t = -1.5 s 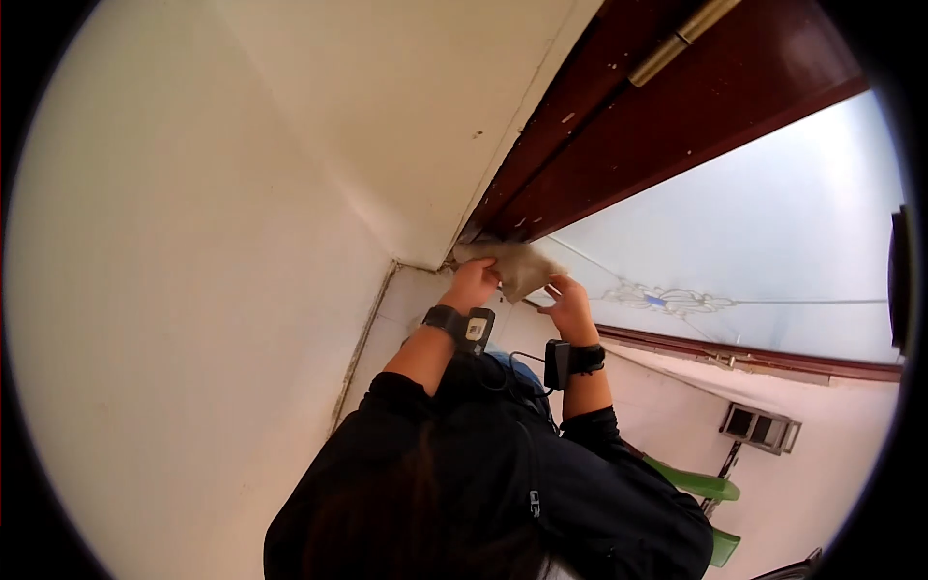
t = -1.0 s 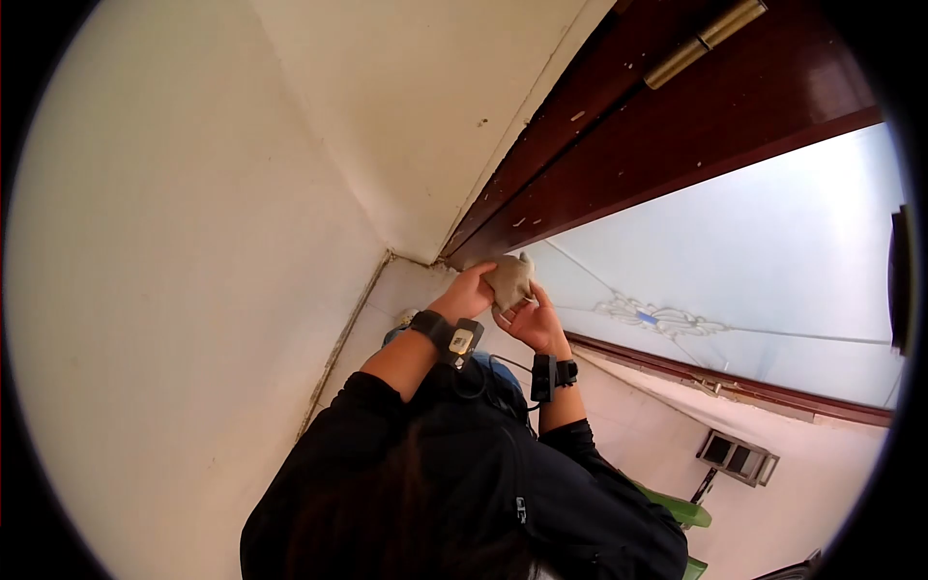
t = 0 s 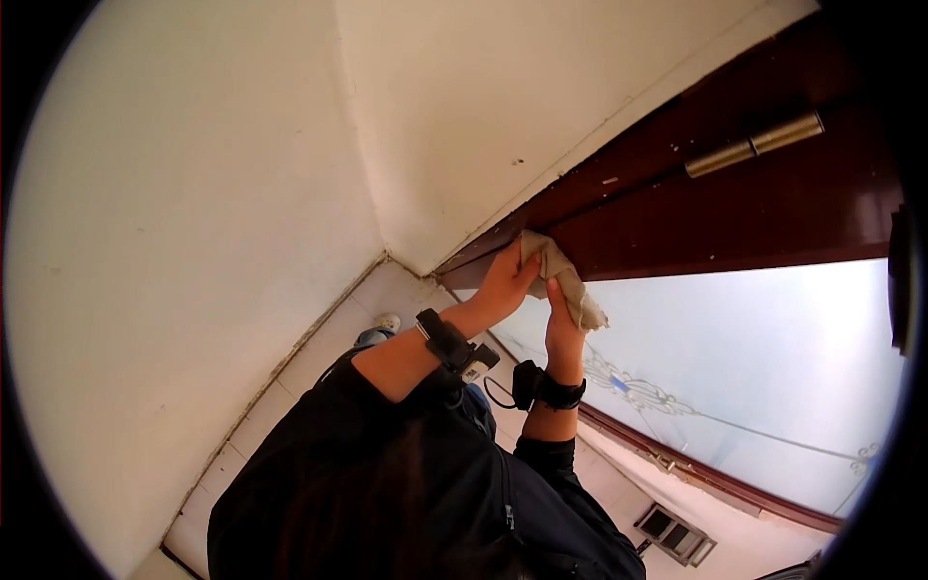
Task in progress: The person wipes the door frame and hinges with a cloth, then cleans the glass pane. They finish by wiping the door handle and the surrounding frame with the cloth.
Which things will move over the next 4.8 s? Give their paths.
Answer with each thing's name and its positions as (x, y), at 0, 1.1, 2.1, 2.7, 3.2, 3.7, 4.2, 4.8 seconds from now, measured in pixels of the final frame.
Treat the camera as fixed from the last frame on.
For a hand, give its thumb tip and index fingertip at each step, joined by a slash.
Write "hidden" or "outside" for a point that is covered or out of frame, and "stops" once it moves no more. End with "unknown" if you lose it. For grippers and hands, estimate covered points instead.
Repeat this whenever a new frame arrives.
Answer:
beige cleaning cloth: (560, 270) (553, 252) (522, 269) (490, 273) (531, 278) (530, 323) (533, 390) (568, 474)
left hand: (539, 255)/(543, 248) (541, 255)/(537, 240) (510, 275)/(511, 263) (487, 260)/(488, 249) (504, 266)/(512, 261) (503, 299)/(512, 300) (525, 371)/(528, 375) (563, 462)/(564, 462)
right hand: (550, 281)/(555, 267) (554, 272)/(559, 254) (512, 285)/(517, 268) (482, 279)/(482, 262) (533, 289)/(532, 278) (525, 331)/(529, 326) (546, 406)/(542, 397) (577, 483)/(571, 474)

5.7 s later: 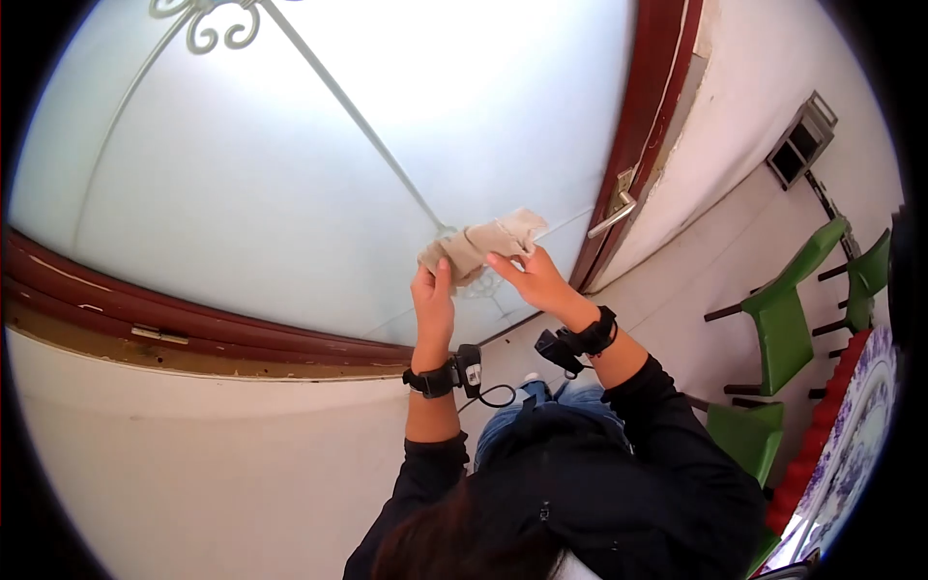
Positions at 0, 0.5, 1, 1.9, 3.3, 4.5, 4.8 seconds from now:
beige cleaning cloth: (480, 246) (480, 233) (476, 231) (474, 225) (412, 145) (462, 231) (467, 241)
left hand: (444, 257)/(449, 243) (449, 238)/(456, 244) (444, 233)/(456, 253) (444, 228)/(451, 256) (368, 137)/(395, 149) (437, 240)/(442, 240) (448, 246)/(453, 256)
right hand: (490, 259)/(483, 242) (480, 248)/(484, 234) (472, 238)/(475, 226) (471, 227)/(472, 220) (405, 138)/(408, 141) (460, 227)/(463, 219) (467, 238)/(472, 237)

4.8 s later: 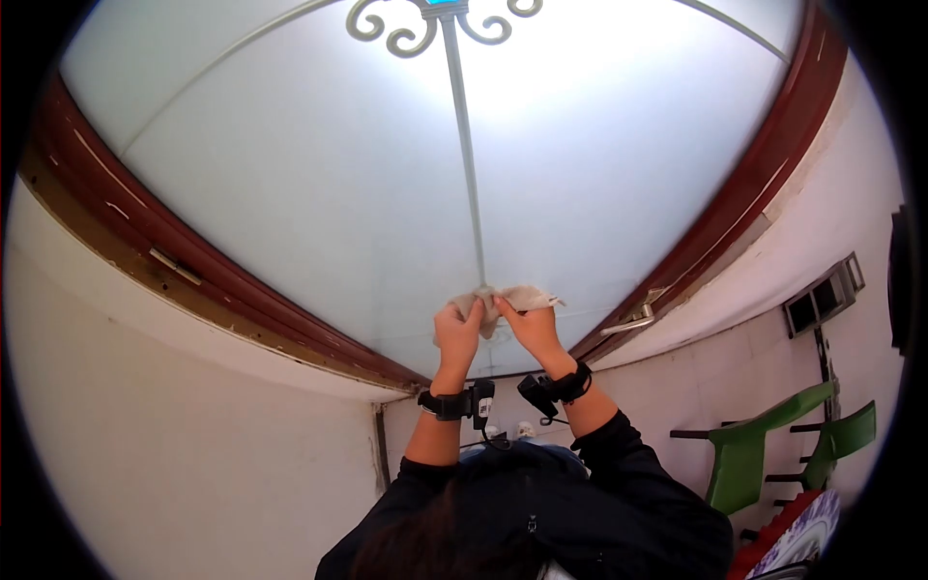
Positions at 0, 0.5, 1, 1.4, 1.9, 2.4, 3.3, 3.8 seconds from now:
beige cleaning cloth: (497, 302) (503, 294) (505, 202) (478, 52) outside outside (478, 133) (723, 122)
left hand: (478, 299)/(478, 309) (470, 287)/(481, 288) (455, 223)/(475, 198) (408, 116)/(439, 79) outside (639, 80)/(625, 11) (445, 197)/(430, 142) (699, 151)/(701, 125)
right hand: (499, 299)/(503, 300) (510, 291)/(517, 282) (485, 250)/(491, 196) (452, 155)/(476, 68) (568, 57)/outside (626, 57)/outside (500, 202)/(484, 142) (699, 155)/(736, 100)

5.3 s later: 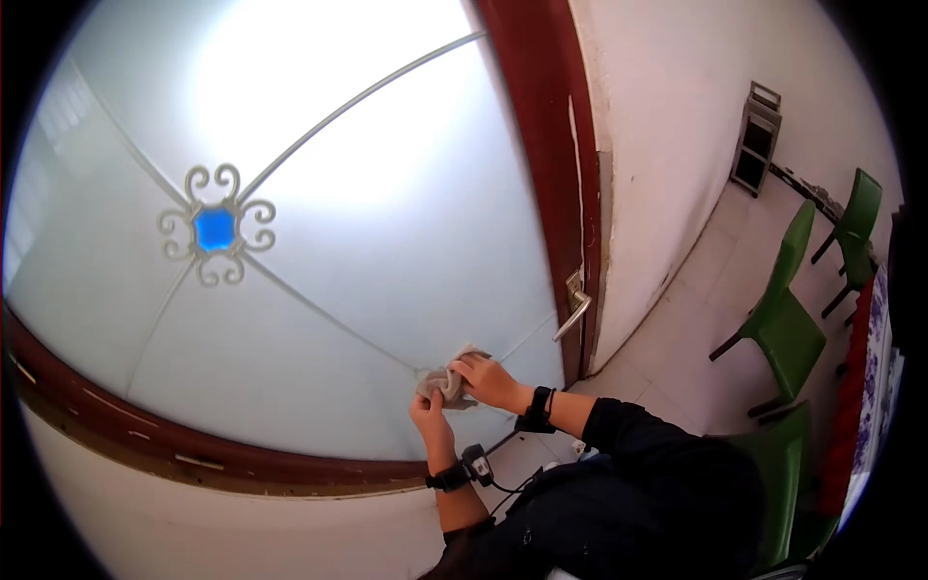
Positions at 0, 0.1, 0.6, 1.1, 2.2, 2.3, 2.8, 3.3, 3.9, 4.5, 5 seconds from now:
beige cleaning cloth: (450, 380) (446, 363) (539, 290) (505, 183) (541, 335) (540, 347) (569, 395) (575, 374) (575, 306) stops
left hand: (435, 385)/(437, 379) (429, 376)/(432, 369) (530, 302)/(520, 313) (500, 208)/(491, 223) (533, 356)/(538, 329) (530, 368)/(537, 339) (550, 388)/(561, 385) (560, 374)/(567, 369) (562, 341)/(554, 330) (579, 330)/(561, 310) (568, 332)/(560, 321)
right hand: (462, 382)/(450, 365) (459, 366)/(445, 349) (551, 282)/(546, 268) (527, 183)/(519, 156) (558, 339)/(556, 327) (559, 352)/(557, 339) (589, 398)/(586, 388) (602, 359)/(588, 385) (586, 292)/(586, 291) (575, 298)/(580, 294) (582, 304)/(586, 301)

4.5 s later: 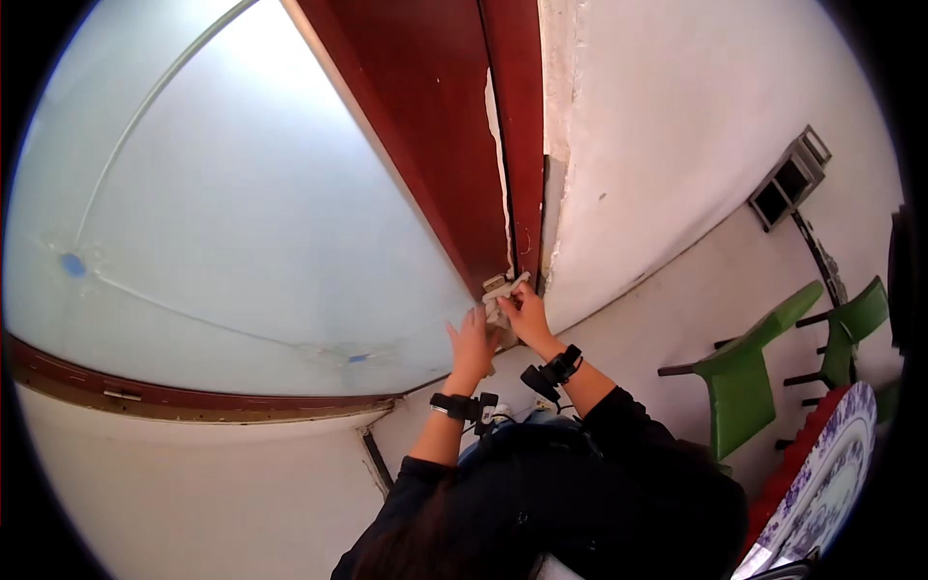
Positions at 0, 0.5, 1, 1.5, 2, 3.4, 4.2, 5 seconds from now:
beige cleaning cloth: (499, 304) (498, 312) (459, 329) (498, 314) (456, 356) (467, 210) (475, 189) (399, 88)
left hand: (495, 332)/(482, 304) (482, 331)/(477, 317) (440, 346)/(435, 336) (469, 334)/(472, 307) (442, 366)/(437, 363) (465, 256)/(443, 207) (480, 262)/(472, 219) (438, 193)/(413, 107)
right hand: (500, 298)/(508, 294) (504, 309)/(512, 305) (491, 353)/(497, 349) (498, 335)/(502, 329) (464, 336)/(462, 341) (505, 236)/(495, 203) (491, 213)/(470, 175) (455, 96)/(420, 24)

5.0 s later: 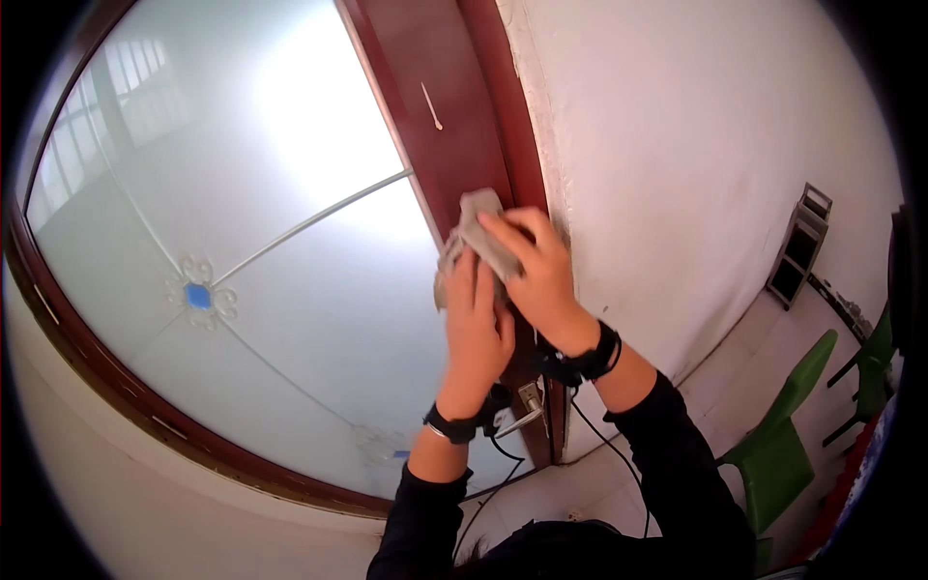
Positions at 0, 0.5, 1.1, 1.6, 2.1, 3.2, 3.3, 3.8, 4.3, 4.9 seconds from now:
beige cleaning cloth: (476, 242) (482, 242) (529, 297) (479, 215) (487, 226) (532, 400) (532, 399) (524, 419) (537, 416) (498, 438)
left hand: (494, 305)/(483, 254) (500, 302)/(488, 255) (505, 340)/(510, 302) (494, 285)/(490, 246) (482, 301)/(482, 258) (521, 426)/(521, 408) (522, 419)/(523, 415) (517, 428)/(522, 426) (529, 416)/(523, 412) (486, 437)/(481, 437)
right hand: (505, 248)/(490, 211) (507, 263)/(498, 225) (583, 293)/(572, 264) (487, 242)/(506, 189) (503, 270)/(521, 208) (538, 412)/(540, 395) (539, 410)/(541, 395) (534, 428)/(541, 417) (540, 410)/(544, 416) (497, 436)/(503, 433)

